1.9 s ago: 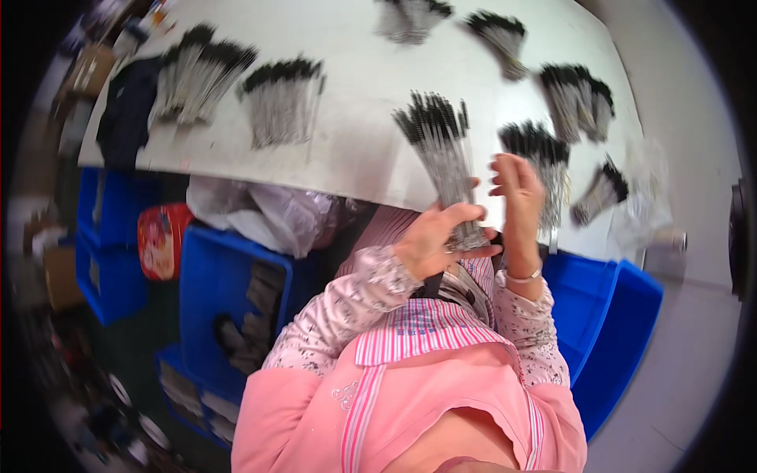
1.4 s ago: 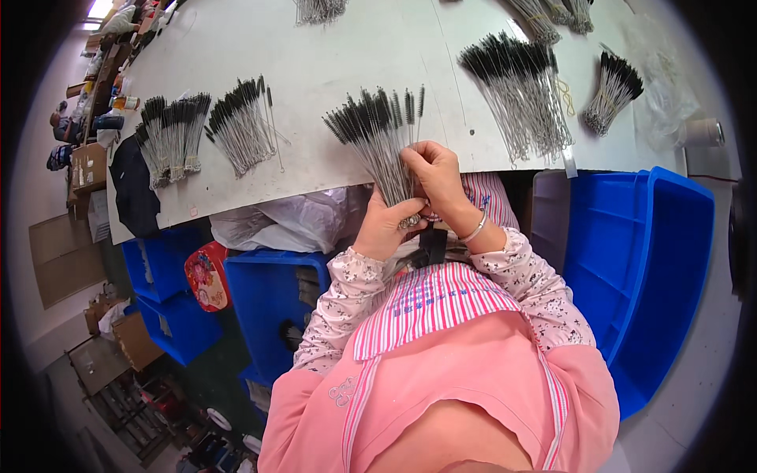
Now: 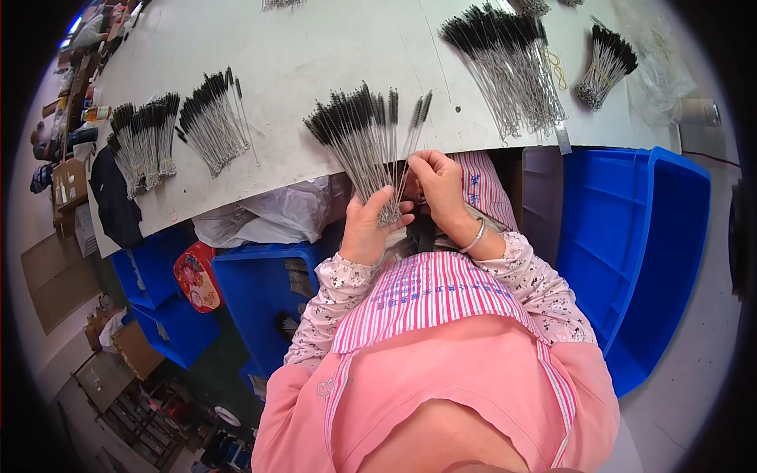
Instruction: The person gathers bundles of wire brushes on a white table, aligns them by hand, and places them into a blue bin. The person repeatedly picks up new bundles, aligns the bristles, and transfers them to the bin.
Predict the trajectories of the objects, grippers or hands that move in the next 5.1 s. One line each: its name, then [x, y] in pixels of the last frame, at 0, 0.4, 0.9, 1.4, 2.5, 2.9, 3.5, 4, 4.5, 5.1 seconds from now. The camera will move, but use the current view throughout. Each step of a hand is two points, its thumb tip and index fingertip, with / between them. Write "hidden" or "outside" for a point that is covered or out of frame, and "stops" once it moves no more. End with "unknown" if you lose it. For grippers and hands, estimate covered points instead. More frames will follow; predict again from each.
left hand: [387, 189]/[390, 181] [385, 186]/[393, 177] [389, 191]/[380, 172] [391, 193]/[374, 171] [382, 192]/[379, 176] [386, 190]/[383, 174] [388, 189]/[378, 171] [363, 185]/[373, 171] [384, 186]/[369, 177] [357, 185]/[372, 177]
right hand: [411, 154]/[409, 166] [396, 164]/[396, 174] [398, 164]/[393, 166] [393, 165]/[391, 165] [390, 171]/[388, 172] [386, 176]/[385, 171] [386, 178]/[388, 172] [386, 175]/[385, 169] [387, 172]/[382, 171] [390, 170]/[382, 168]

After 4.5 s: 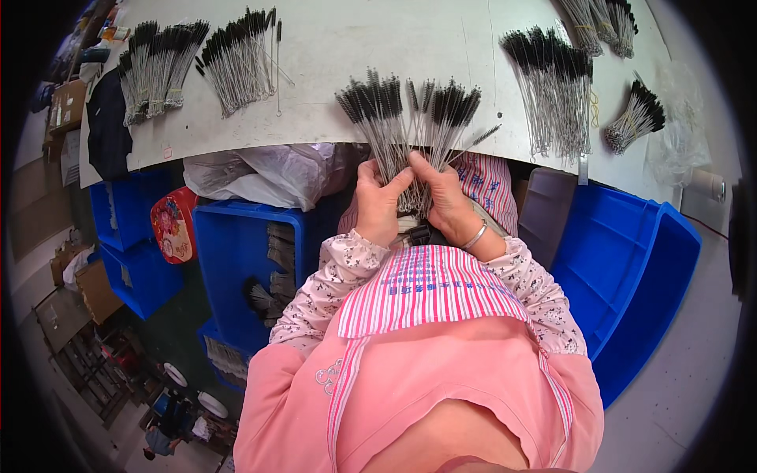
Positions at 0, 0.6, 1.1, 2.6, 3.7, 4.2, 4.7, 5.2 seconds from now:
bundle of black-tipped wire brushes: [409, 134] [409, 136] [411, 136] [411, 136] [413, 133] [414, 129] [420, 132] [427, 127]
left hand: [408, 168]/[392, 156] [379, 161]/[396, 156] [394, 160]/[394, 156] [397, 163]/[388, 154] [380, 154]/[385, 155] [379, 148]/[388, 148] [378, 145]/[393, 144] [388, 147]/[380, 144]
right hand: [414, 155]/[408, 153] [418, 154]/[408, 150] [421, 155]/[412, 149] [417, 157]/[414, 152] [422, 154]/[419, 154] [422, 149]/[415, 148] [427, 150]/[419, 149] [430, 150]/[424, 149]

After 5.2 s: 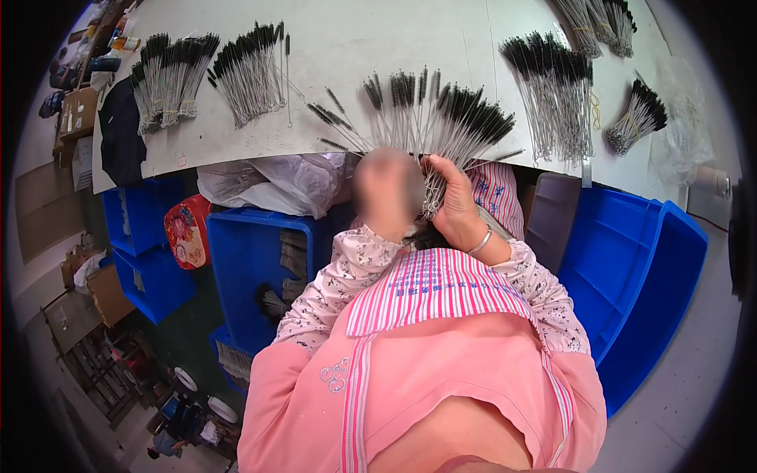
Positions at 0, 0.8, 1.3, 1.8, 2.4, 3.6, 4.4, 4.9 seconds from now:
left hand: [395, 156]/[388, 153] [404, 156]/[397, 155] [410, 158]/[395, 153] [412, 156]/[406, 147] [409, 157]/[408, 153] [421, 149]/[423, 153] [424, 154]/[421, 156] [442, 168]/[425, 139]

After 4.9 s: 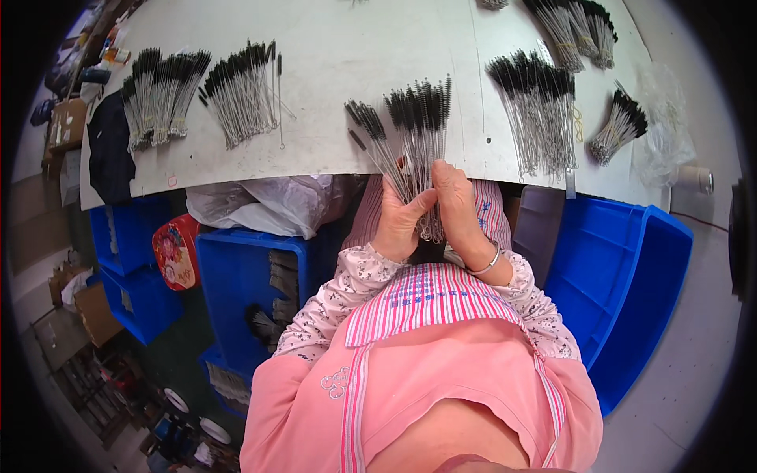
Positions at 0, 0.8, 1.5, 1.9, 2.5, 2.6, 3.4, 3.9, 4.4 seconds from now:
bundle of black-tipped wire brushes: [415, 150] [405, 160] [399, 161] [409, 161] [412, 158] [413, 157] [408, 148] stops
single black-tipped wire brush: hidden hidden [441, 128] [447, 137] [442, 128] [444, 126] [497, 123] [502, 91] [505, 76]
left hand: [433, 188]/[416, 160] [420, 198]/[423, 172] [418, 199]/[421, 173] [427, 188]/[429, 169] [443, 187]/[441, 167] [440, 187]/[440, 170] [436, 176]/[443, 177] [432, 181]/[437, 182] [432, 181]/[435, 183]
right hand: [432, 167]/[425, 183] [432, 169]/[428, 169] [441, 153]/[440, 149] [446, 151]/[443, 149] [442, 142]/[445, 135] [446, 140]/[447, 133] [496, 136]/[491, 135] [513, 122]/[514, 121] [511, 111]/[515, 118]

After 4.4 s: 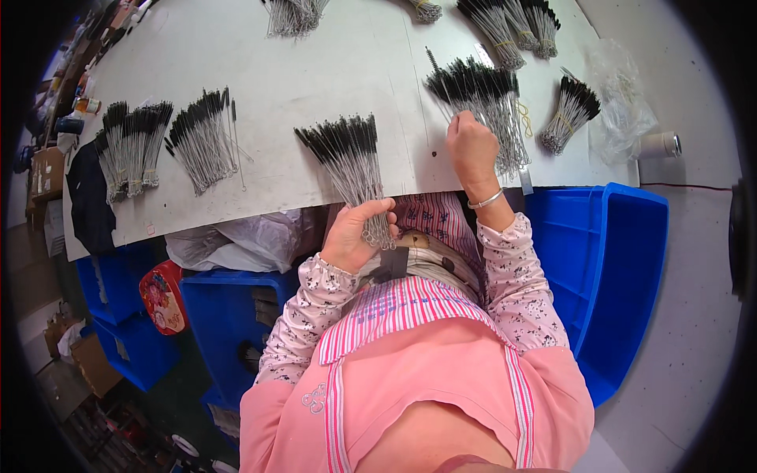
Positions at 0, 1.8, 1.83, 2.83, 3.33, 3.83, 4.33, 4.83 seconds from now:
bundle of black-tipped wire brushes: [354, 174] [352, 177] [351, 176] [349, 154] [348, 147] [343, 166] [347, 127] [346, 143]
single black-tipped wire brush: [445, 88] [429, 130] [426, 129] [436, 140] stops
left hand: [383, 203]/[388, 204] [373, 200]/[386, 199] [374, 199]/[386, 197] [378, 199]/[371, 190] [387, 207]/[379, 194] [360, 189]/[376, 188] [373, 184]/[353, 162] [377, 209]/[378, 195]
right hand: [455, 122]/[461, 127] [430, 158]/[436, 160] [428, 160]/[433, 161] [359, 187]/[374, 157] [319, 188]/[318, 182] [360, 160]/[377, 167] [327, 166]/[347, 135] [335, 158]/[329, 160]

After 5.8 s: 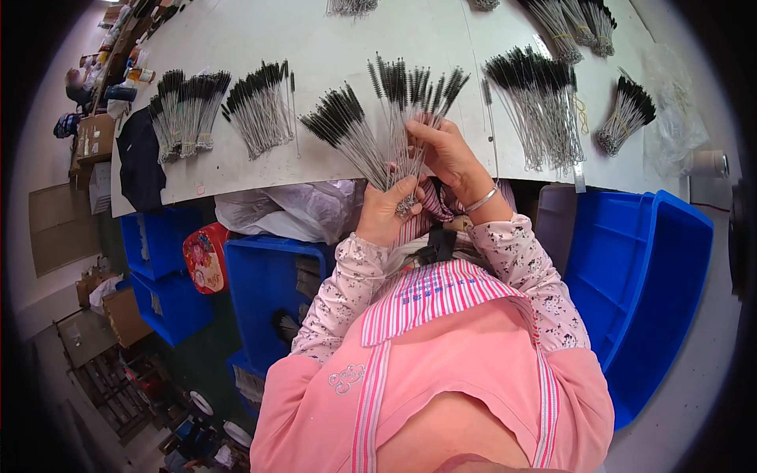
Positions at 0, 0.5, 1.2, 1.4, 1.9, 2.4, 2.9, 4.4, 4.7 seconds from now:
bundle of black-tipped wire brushes: [390, 140] [392, 142] [400, 134] [385, 75] outside outside [373, 4] [370, 83] [372, 66]
bundle of black-tipped wire brushes: [351, 6] [351, 6] [351, 6] [351, 6] [351, 6] outside outside [272, 117] [274, 94]
left hand: [411, 179]/[409, 165] [410, 184]/[409, 168] [425, 184]/[432, 182] [408, 107]/[415, 117] outside/[331, 2] outside outside/[392, 2] [367, 41]/[377, 28] [357, 28]/[372, 12]
right hand: [411, 122]/[406, 122] [401, 131]/[400, 129] [386, 147]/[380, 137] [384, 76]/[372, 85] outside outside [393, 4]/[397, 18] [349, 41]/[363, 44] [345, 13]/[360, 15]

